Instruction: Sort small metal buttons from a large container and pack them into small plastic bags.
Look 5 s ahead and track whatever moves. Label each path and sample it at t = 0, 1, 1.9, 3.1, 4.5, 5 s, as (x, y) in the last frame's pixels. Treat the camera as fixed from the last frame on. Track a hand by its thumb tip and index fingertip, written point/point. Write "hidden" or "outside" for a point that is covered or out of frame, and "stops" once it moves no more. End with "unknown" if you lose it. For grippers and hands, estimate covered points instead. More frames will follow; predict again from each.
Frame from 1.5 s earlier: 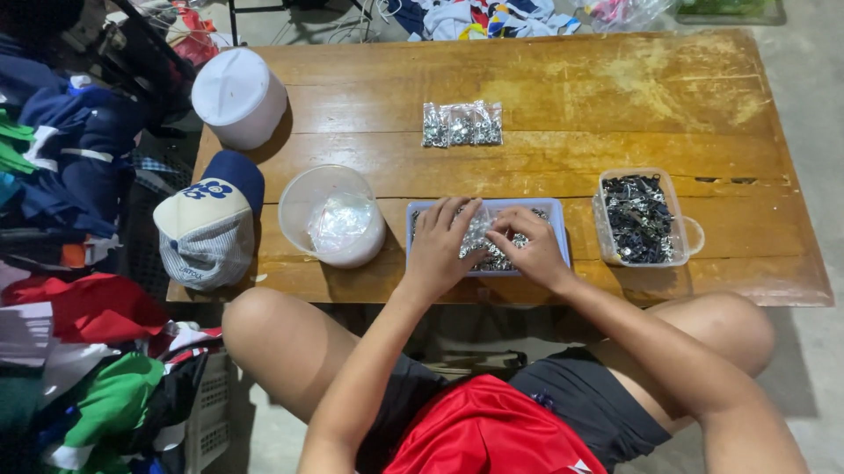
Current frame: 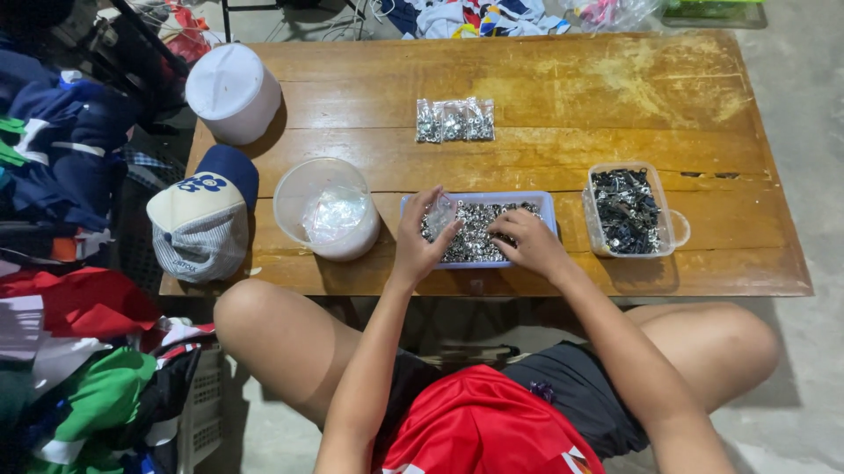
small clear plastic zip bag of metal buttons: (440, 217) (454, 213) (463, 222) (464, 224) (411, 201) (420, 212)
left hand: (462, 226)/(442, 188) (474, 218)/(458, 185) (480, 230)/(469, 191) (482, 231)/(469, 194) (440, 213)/(419, 171) (406, 192)/(423, 172)
right hand: (493, 242)/(488, 232) (493, 220)/(486, 212) (477, 211)/(468, 205) (474, 210)/(462, 205) (473, 229)/(464, 224) (471, 224)/(463, 219)

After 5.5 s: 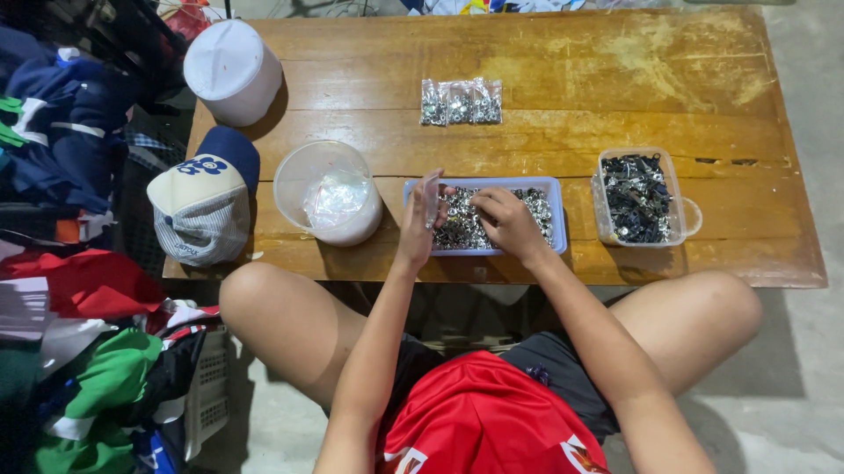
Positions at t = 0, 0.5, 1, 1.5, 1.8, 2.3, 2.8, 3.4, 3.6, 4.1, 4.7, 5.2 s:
small clear plastic zip bag of metal buttons: (433, 201) (436, 199) (451, 205) (468, 211) (466, 212) (466, 212) (462, 207) (424, 197) (422, 196) (429, 192) (438, 202) (443, 198)
left hand: (413, 189)/(440, 171) (423, 187)/(443, 172) (475, 217)/(456, 176) (489, 228)/(471, 186) (488, 227)/(470, 184) (486, 228)/(471, 186) (482, 220)/(467, 183) (423, 187)/(425, 161) (447, 203)/(425, 160) (449, 206)/(434, 163) (453, 215)/(455, 178) (448, 193)/(452, 171)
right hand: (476, 210)/(469, 204) (479, 209)/(472, 201) (490, 194)/(486, 183) (484, 203)/(476, 193) (478, 202)/(468, 196) (474, 204)/(464, 191) (488, 196)/(476, 179) (484, 221)/(486, 200) stops

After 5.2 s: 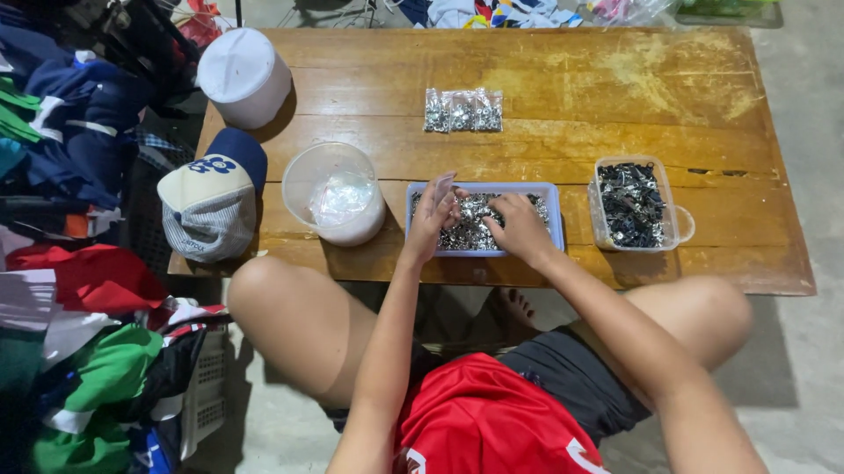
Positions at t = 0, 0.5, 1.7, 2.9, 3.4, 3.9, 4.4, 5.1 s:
small clear plastic zip bag of metal buttons: (446, 199) (448, 195) (449, 193) (452, 195) (459, 192) (468, 204) (467, 209) (465, 211)
left hand: (451, 194)/(454, 173) (459, 198)/(460, 174) (452, 195)/(455, 172) (468, 201)/(455, 175) (475, 203)/(458, 173) (484, 219)/(473, 179) stops
right hand: (484, 219)/(487, 205) (484, 218)/(487, 206) (489, 217)/(484, 210) (491, 220)/(480, 214) (496, 207)/(488, 205) (486, 193)/(476, 191) (485, 195)/(471, 192) (473, 203)/(471, 201)

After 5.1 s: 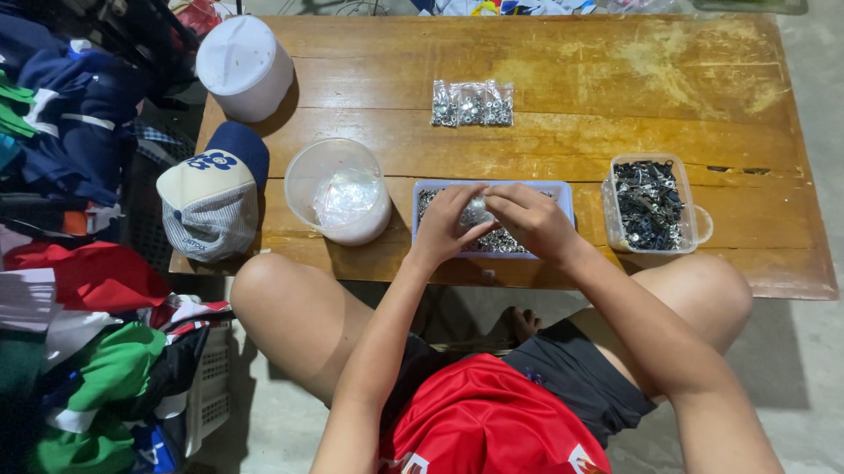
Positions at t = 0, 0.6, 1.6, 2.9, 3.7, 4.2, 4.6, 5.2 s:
small clear plastic zip bag of metal buttons: (475, 212) (477, 213) (456, 196) (450, 192) (457, 199) (467, 198) (483, 208) (482, 213)
left hand: (494, 225)/(488, 185) (493, 223)/(485, 185) (459, 192)/(463, 171) (465, 206)/(460, 166) (442, 183)/(464, 170) (478, 204)/(475, 174) (497, 218)/(490, 182) (498, 220)/(493, 186)
right hand: (485, 206)/(482, 203) (486, 203)/(479, 196) (504, 218)/(503, 200) (509, 219)/(503, 218) (506, 216)/(498, 213) (510, 201)/(503, 196) (502, 200)/(497, 197) (496, 203)/(490, 202)

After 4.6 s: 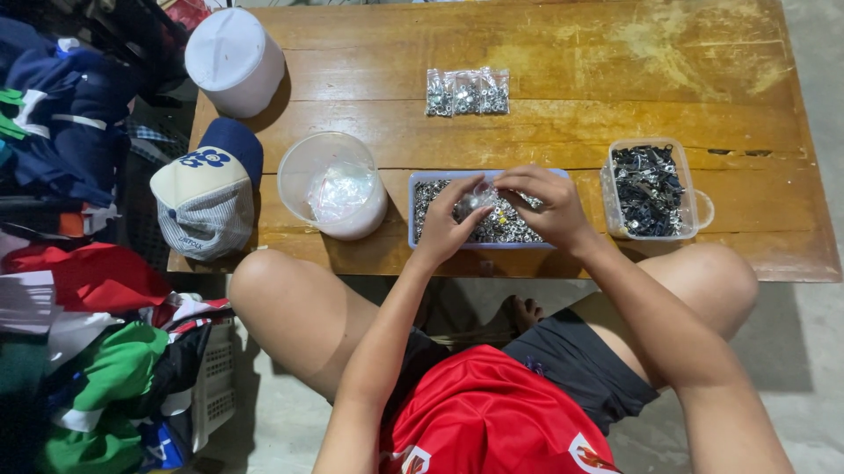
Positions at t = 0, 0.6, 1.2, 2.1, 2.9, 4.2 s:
small clear plastic zip bag of metal buttons: (477, 199) (477, 203) (481, 207) (434, 177) (451, 191) (481, 206)
left hand: (492, 209)/(484, 172) (493, 211)/(488, 176) (500, 217)/(493, 180) (455, 195)/(435, 148) (434, 177)/(455, 155) (495, 216)/(491, 178)
right hand: (496, 190)/(491, 187) (490, 194)/(483, 192) (489, 197)/(482, 182) (493, 219)/(484, 209) (512, 193)/(505, 179) (503, 198)/(496, 184)

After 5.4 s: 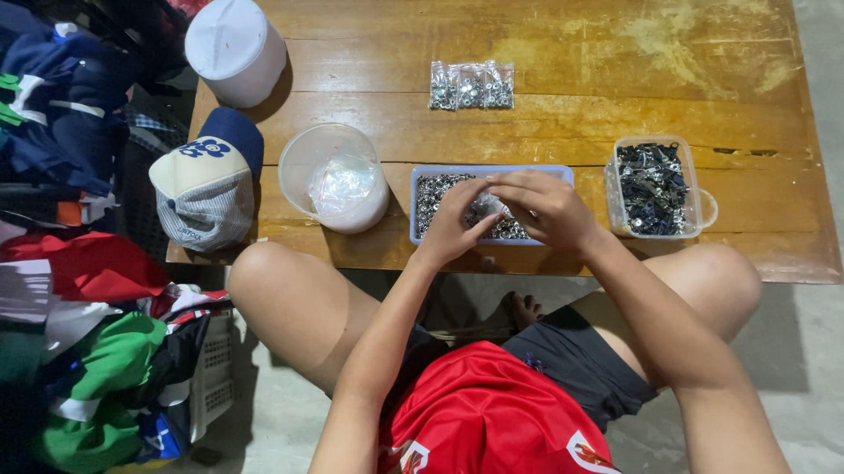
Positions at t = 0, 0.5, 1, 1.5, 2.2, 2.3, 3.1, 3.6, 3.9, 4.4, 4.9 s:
small clear plastic zip bag of metal buttons: (487, 205) (480, 190) (498, 187) (478, 191) (497, 200) (499, 195) (493, 181) (554, 70) (533, 80) (527, 84) (513, 79)
left hand: (504, 217)/(497, 181) (496, 204)/(477, 161) (504, 213)/(495, 185) (483, 204)/(478, 193) (505, 214)/(499, 189) (508, 213)/(499, 185) (495, 190)/(492, 180) (484, 177)/(480, 171) stops
right hand: (497, 196)/(487, 193) (505, 227)/(503, 190) (496, 212)/(499, 200) (500, 231)/(491, 199) (508, 197)/(507, 182) (510, 187)/(507, 176) (496, 197)/(496, 183) (558, 78)/(566, 69) (537, 85)/(544, 75) (524, 87)/(538, 61) (506, 85)/(514, 71)

